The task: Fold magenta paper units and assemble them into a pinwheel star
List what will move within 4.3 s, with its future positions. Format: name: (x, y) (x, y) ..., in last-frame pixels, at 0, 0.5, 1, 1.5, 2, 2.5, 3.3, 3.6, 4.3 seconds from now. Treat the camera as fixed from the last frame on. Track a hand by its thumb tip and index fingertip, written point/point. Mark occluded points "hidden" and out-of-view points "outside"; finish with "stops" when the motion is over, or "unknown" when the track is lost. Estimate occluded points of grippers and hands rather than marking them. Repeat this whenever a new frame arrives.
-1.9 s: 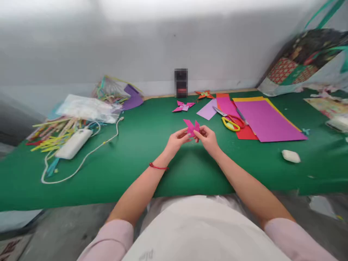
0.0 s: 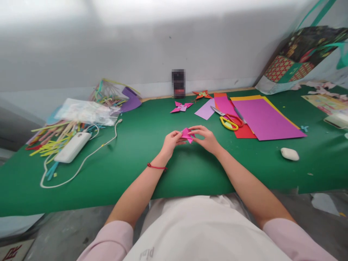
left hand: (185, 132)/(183, 136) (192, 138)/(194, 138) (194, 139)/(194, 139) (192, 135)/(193, 138) (192, 138)/(194, 139) (191, 139)/(192, 139) (190, 133)/(194, 136) (188, 131)/(195, 137) (189, 132)/(193, 135)
right hand: (191, 138)/(187, 136) (191, 138)/(190, 139) (191, 137)/(194, 140) (189, 136)/(193, 138) (190, 135)/(194, 137) stops

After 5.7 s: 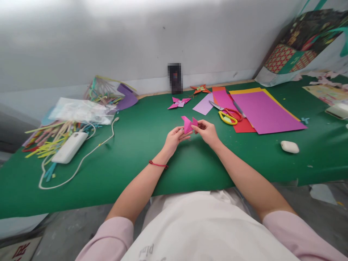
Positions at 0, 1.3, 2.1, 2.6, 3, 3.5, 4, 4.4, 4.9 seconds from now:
right hand: (190, 126)/(193, 126) (192, 132)/(191, 136) (187, 133)/(190, 133) (187, 132)/(192, 128) (187, 133)/(189, 126) (189, 127)/(191, 128) stops

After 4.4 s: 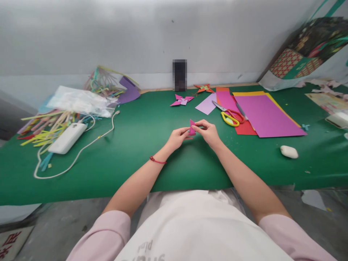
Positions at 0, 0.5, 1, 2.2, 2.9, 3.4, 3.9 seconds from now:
left hand: (192, 131)/(194, 128) (192, 131)/(194, 129) (192, 131)/(193, 128) (197, 131)/(197, 131) (194, 126)/(196, 137) stops

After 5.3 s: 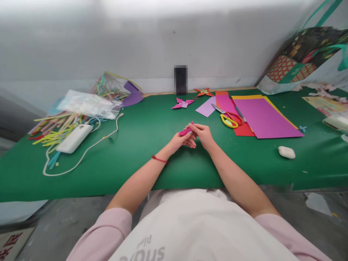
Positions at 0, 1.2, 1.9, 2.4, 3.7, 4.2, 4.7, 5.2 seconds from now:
left hand: (194, 132)/(193, 140) (196, 133)/(194, 139) (188, 125)/(194, 136) (192, 130)/(191, 135) (186, 124)/(192, 140) (186, 124)/(190, 140) (187, 126)/(190, 129) (184, 126)/(184, 127)
right hand: (188, 124)/(186, 128) (189, 123)/(186, 127) (189, 123)/(187, 127) (191, 121)/(188, 126) (189, 124)/(192, 131) (189, 123)/(193, 131) (187, 127)/(191, 124) (189, 134)/(190, 134)

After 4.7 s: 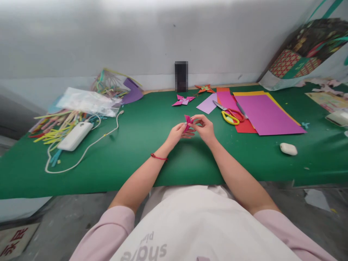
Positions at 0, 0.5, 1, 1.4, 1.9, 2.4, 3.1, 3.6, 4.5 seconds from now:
right hand: (188, 124)/(193, 121) (190, 131)/(191, 131) (190, 126)/(191, 127) (190, 123)/(193, 124) (191, 122)/(195, 123) (190, 123)/(192, 122) (190, 121)/(193, 124) (190, 121)/(193, 124) (189, 122)/(194, 133)

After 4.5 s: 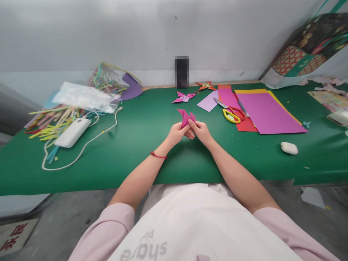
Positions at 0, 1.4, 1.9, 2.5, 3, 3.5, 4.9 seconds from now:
left hand: (194, 123)/(192, 128) (193, 121)/(195, 138) (192, 122)/(192, 139) (195, 124)/(193, 139) (195, 127)/(193, 139) (195, 123)/(197, 138) (181, 118)/(186, 126)
right hand: (190, 120)/(194, 131) (191, 117)/(198, 132) (189, 120)/(195, 134) (192, 115)/(195, 135) (189, 118)/(196, 135) (196, 114)/(198, 132) (188, 125)/(186, 124)

